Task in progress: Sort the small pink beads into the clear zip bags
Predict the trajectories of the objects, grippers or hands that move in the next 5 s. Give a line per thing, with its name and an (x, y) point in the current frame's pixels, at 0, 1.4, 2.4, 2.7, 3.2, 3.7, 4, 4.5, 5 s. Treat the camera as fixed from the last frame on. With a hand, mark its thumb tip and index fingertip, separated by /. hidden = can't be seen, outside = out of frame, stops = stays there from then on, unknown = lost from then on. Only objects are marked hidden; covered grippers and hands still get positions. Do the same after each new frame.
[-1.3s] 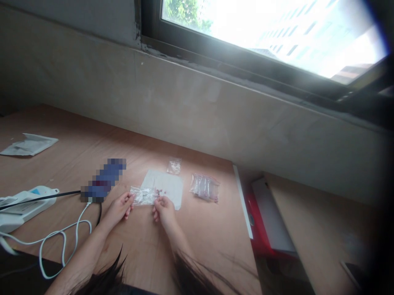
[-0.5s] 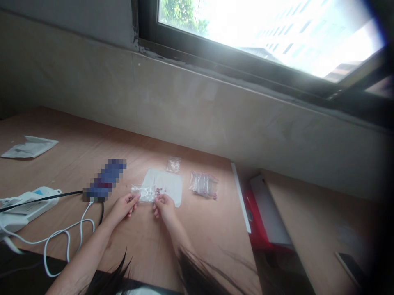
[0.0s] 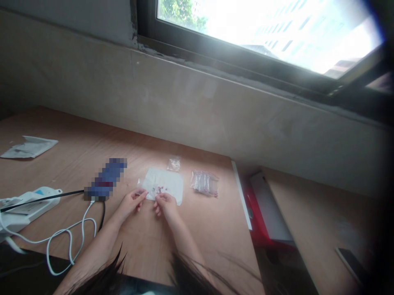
small clear zip bag: (148, 189) (152, 205) (158, 212) (163, 215) (162, 208) (160, 211) (168, 199) (176, 160) (175, 162)
left hand: (148, 192)/(146, 194) (149, 190)/(153, 192) (160, 194)/(159, 202) (158, 194)/(158, 203) (162, 191)/(162, 200) (159, 192)/(159, 201) (150, 188)/(152, 189) (144, 195)/(146, 197) (143, 196)/(146, 197)
right hand: (156, 196)/(157, 198) (168, 195)/(167, 192) (162, 193)/(164, 197) (167, 192)/(167, 199) (167, 189)/(167, 195) (168, 196)/(168, 199) (173, 194)/(175, 197) (179, 162)/(180, 161) (211, 186)/(215, 183)

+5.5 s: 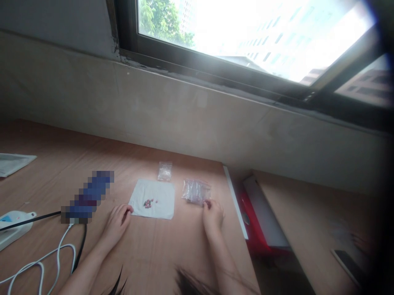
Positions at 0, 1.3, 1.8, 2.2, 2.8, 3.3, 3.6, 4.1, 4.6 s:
small clear zip bag: (196, 193) (154, 211) (153, 208) (149, 214) (151, 211) (149, 210) (149, 209) (149, 206) (144, 214)
left hand: (130, 212)/(132, 213) (142, 214)/(145, 213) (150, 210)/(148, 214) (152, 212)/(153, 220) (150, 207)/(146, 214) (146, 206)/(143, 213) (152, 218)/(153, 211) (146, 205)/(152, 194) (132, 212)/(136, 205)
right hand: (206, 203)/(205, 200) (167, 208)/(165, 208) (155, 206)/(156, 212) (151, 208)/(151, 217) (155, 211)/(156, 217) (158, 211)/(158, 218) (150, 214)/(147, 221) (155, 210)/(153, 212) (151, 211)/(148, 212)

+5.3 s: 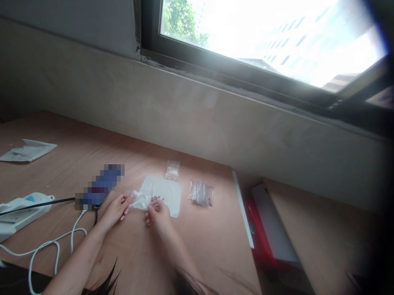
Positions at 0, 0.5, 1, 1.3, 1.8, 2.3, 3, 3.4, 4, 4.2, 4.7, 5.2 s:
small clear zip bag: (141, 201) (142, 200) (140, 198) (141, 198) (140, 198) (140, 198) (140, 196) (144, 195) (148, 195) (148, 195) (152, 197) (161, 216)
left hand: (134, 195)/(132, 201) (133, 195)/(132, 200) (132, 195)/(131, 199) (131, 195)/(131, 201) (131, 196)/(131, 203) (135, 199)/(135, 202) (139, 201)/(139, 200) (146, 197)/(144, 198) (148, 195)/(146, 195) (148, 196)/(146, 195) (146, 209)/(148, 203) (158, 196)/(156, 201)
right hand: (148, 204)/(151, 206) (151, 202)/(153, 205) (150, 202)/(153, 206) (151, 202)/(153, 206) (152, 202)/(154, 206) (151, 201)/(153, 205) (151, 203)/(152, 206) (151, 202)/(153, 205) (152, 202)/(153, 205) (153, 202)/(154, 205) (163, 200)/(164, 202) (171, 200)/(171, 198)

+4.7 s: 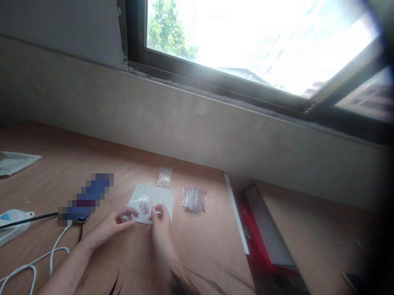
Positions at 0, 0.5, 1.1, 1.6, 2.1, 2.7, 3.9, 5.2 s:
small clear zip bag: (141, 206) (149, 227) (145, 234) (146, 239) (153, 230) (145, 229) (163, 176) (163, 176)
small clear zip bag: (194, 199) (194, 199) (194, 199) (194, 199) (194, 199) (194, 199) (194, 199) (210, 198)
left hand: (133, 219)/(136, 213) (145, 205)/(144, 210) (145, 211)/(144, 220) (153, 215)/(148, 227) (148, 207)/(143, 218) (142, 208)/(141, 216) (130, 214)/(131, 215) (130, 213)/(132, 215)
right hand: (152, 208)/(153, 211) (160, 208)/(160, 206) (157, 211)/(157, 217) (154, 216)/(154, 219) (159, 209)/(162, 214) (153, 219)/(153, 222) (200, 205)/(203, 202) (218, 203)/(218, 202)

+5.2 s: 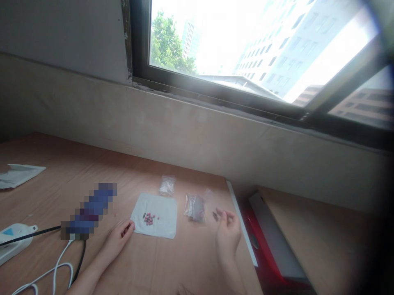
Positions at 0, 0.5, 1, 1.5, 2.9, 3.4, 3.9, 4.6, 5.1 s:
small clear zip bag: (214, 206) (150, 244) (144, 238) (144, 231) (132, 229) (134, 221) (134, 222) (139, 218) (140, 219)
left hand: (134, 224)/(136, 226) (142, 237)/(141, 245) (147, 230)/(143, 240) (147, 225)/(144, 237) (127, 220)/(124, 226) (127, 221)/(126, 220) (125, 220)/(124, 226) (136, 212)/(133, 219) (138, 211)/(135, 213)
right hand: (222, 212)/(222, 212) (165, 226)/(167, 228) (152, 228)/(151, 238) (149, 227)/(146, 238) (145, 228)/(148, 229) (147, 224)/(149, 226) stops

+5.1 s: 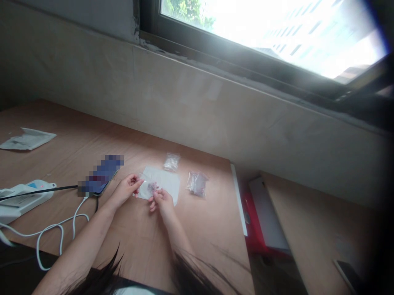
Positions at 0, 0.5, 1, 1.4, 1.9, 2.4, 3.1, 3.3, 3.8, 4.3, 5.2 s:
small clear zip bag: (147, 188) (147, 185) (148, 189) (150, 197) (156, 195) (154, 204) (153, 195) (153, 201) (160, 198) (158, 197) (157, 201)
left hand: (145, 181)/(142, 182) (145, 180)/(142, 181) (141, 196)/(141, 193) (154, 183)/(155, 187) (154, 184)/(155, 189) (158, 186)/(157, 195) (153, 182)/(152, 189) (156, 185)/(153, 193) (157, 182)/(156, 189) (152, 181)/(151, 186) (159, 186)/(161, 190)
right hand: (154, 191)/(156, 194) (155, 191)/(156, 194) (161, 191)/(161, 191) (165, 187)/(165, 183) (166, 188)/(166, 190) (160, 186)/(161, 190) (161, 183)/(162, 187) (158, 184)/(161, 189) (167, 183)/(169, 188) (166, 184)/(166, 185) (162, 185)/(163, 188)

